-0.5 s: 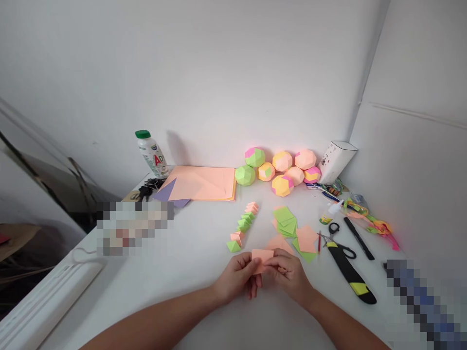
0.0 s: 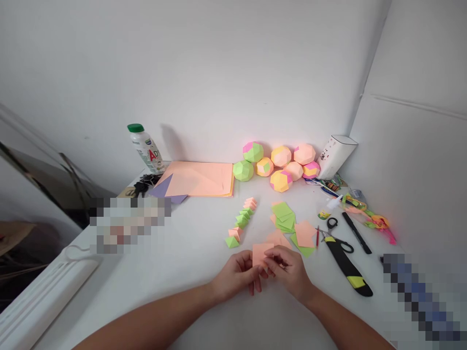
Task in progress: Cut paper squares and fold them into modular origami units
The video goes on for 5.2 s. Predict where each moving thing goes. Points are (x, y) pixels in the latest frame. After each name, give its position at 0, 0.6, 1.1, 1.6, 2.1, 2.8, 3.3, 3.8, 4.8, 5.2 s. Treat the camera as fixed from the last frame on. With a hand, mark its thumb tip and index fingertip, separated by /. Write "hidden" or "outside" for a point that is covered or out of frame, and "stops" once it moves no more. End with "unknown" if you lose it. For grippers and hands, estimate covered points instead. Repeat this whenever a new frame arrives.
small peach paper square: (262, 255) (260, 254) (260, 254) (260, 254) (261, 258) (258, 250) (265, 254) (262, 250) (269, 269) (266, 267)
left hand: (265, 265)/(264, 269) (261, 256)/(257, 265) (261, 256)/(255, 266) (262, 257)/(254, 266) (261, 261)/(255, 270) (259, 254)/(256, 263) (262, 257)/(254, 265) (260, 255)/(245, 255) (261, 260)/(250, 260) (263, 266)/(268, 252)
right hand: (267, 258)/(265, 260) (263, 256)/(271, 267) (264, 255)/(273, 270) (265, 256)/(276, 270) (262, 265)/(273, 269) (272, 257)/(275, 261) (270, 263)/(274, 268) (268, 263)/(267, 255) (269, 265)/(282, 266) (266, 266)/(278, 269)

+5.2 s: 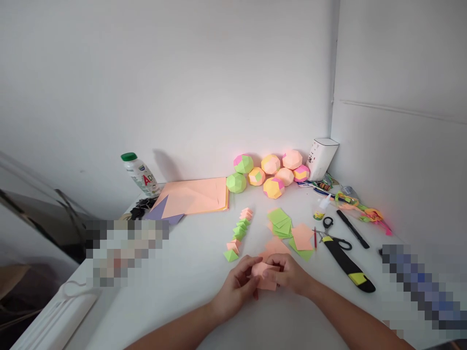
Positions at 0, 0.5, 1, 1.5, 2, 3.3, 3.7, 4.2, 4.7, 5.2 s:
left hand: (261, 275)/(265, 259) (261, 271)/(268, 265) (262, 273)/(271, 269) (263, 273)/(272, 274) (262, 274)/(272, 279) (261, 270)/(260, 272) (260, 268)/(256, 279) (252, 259)/(251, 281) (260, 269)/(254, 277) (261, 271)/(256, 278)
right hand: (265, 274)/(277, 275) (264, 268)/(267, 270) (263, 267)/(264, 264) (264, 267)/(267, 269) (264, 268)/(266, 272) (263, 268)/(257, 270) (264, 268)/(262, 276) (264, 265)/(264, 274) (261, 272)/(263, 284) (262, 274)/(261, 280)

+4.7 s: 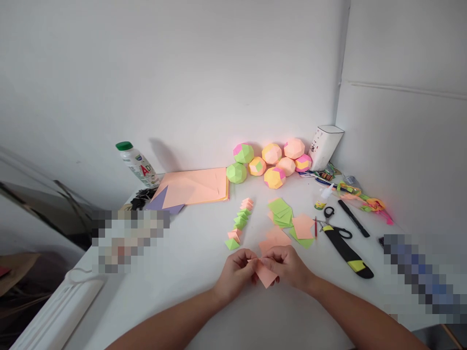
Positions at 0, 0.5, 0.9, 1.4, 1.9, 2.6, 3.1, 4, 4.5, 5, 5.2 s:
small peach paper square: (266, 271) (265, 271) (264, 268) (265, 261) (263, 264) (257, 270) (258, 273) (260, 258) (262, 263) stops
left hand: (261, 257)/(255, 265) (262, 259)/(257, 265) (259, 257)/(253, 265) (250, 246)/(247, 257) (257, 252)/(249, 248) (254, 264)/(253, 257) (253, 264)/(253, 264) (255, 261)/(259, 246) (259, 261)/(265, 265) (260, 262)/(262, 274) (260, 263)/(262, 275)
right hand: (262, 259)/(264, 271) (263, 261)/(262, 267) (272, 255)/(274, 260) (267, 252)/(267, 261) (266, 248)/(259, 249) (262, 268)/(256, 262) (261, 267)/(266, 267) (264, 258)/(265, 263) (264, 258)/(266, 252) (265, 255)/(266, 258) (266, 255)/(267, 260)

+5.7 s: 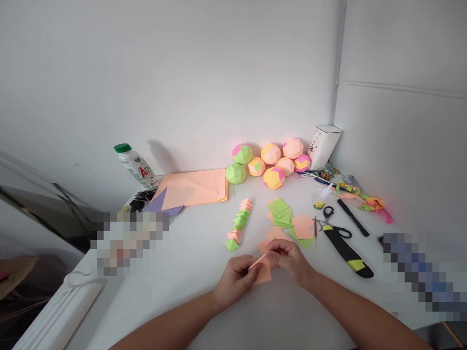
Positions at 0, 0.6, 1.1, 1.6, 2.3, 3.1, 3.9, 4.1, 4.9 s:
left hand: (260, 264)/(259, 278) (261, 262)/(258, 275) (258, 259)/(258, 270) (252, 255)/(253, 262) (255, 257)/(254, 260) (254, 251)/(254, 257) (264, 267)/(265, 263) (261, 261)/(258, 266) (263, 266)/(267, 265)
right hand: (267, 252)/(270, 259) (263, 258)/(265, 264) (264, 256)/(266, 262) (265, 254)/(267, 260) (267, 255)/(271, 262) (263, 260)/(270, 263) (260, 262)/(272, 266) (263, 259)/(272, 262) (266, 251)/(268, 256)

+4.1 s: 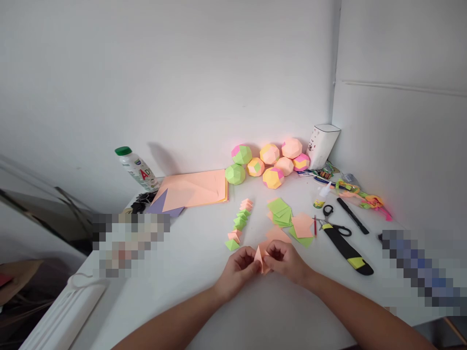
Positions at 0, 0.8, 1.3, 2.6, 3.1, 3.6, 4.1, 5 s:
left hand: (261, 260)/(258, 265) (263, 265)/(267, 264) (256, 255)/(247, 254) (257, 263)/(262, 246) (253, 256)/(252, 243) (253, 249)/(254, 262) (252, 247)/(255, 261) (261, 259)/(263, 264)
right hand: (263, 258)/(272, 261) (266, 250)/(268, 255) (265, 250)/(272, 259) (264, 261)/(274, 263) (267, 253)/(266, 256) (269, 262)/(264, 265) (262, 268)/(259, 263) (266, 253)/(268, 261)

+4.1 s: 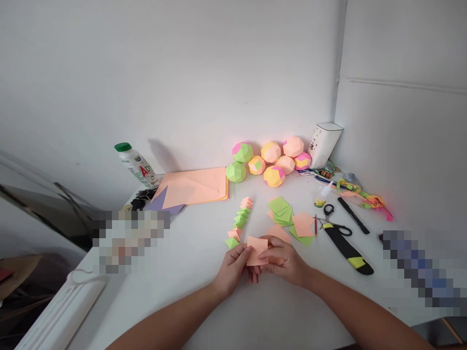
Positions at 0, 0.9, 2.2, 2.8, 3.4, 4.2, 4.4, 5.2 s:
left hand: (252, 246)/(255, 259) (262, 258)/(264, 262) (263, 258)/(265, 270) (262, 256)/(260, 266) (260, 253)/(259, 261) (260, 252)/(257, 262) (261, 254)/(259, 263) (258, 253)/(253, 261)
right hand: (262, 266)/(259, 262) (266, 251)/(268, 260) (267, 254)/(269, 261) (263, 260)/(277, 262) (269, 254)/(274, 257) (273, 250)/(277, 251) (265, 259)/(272, 259) unknown

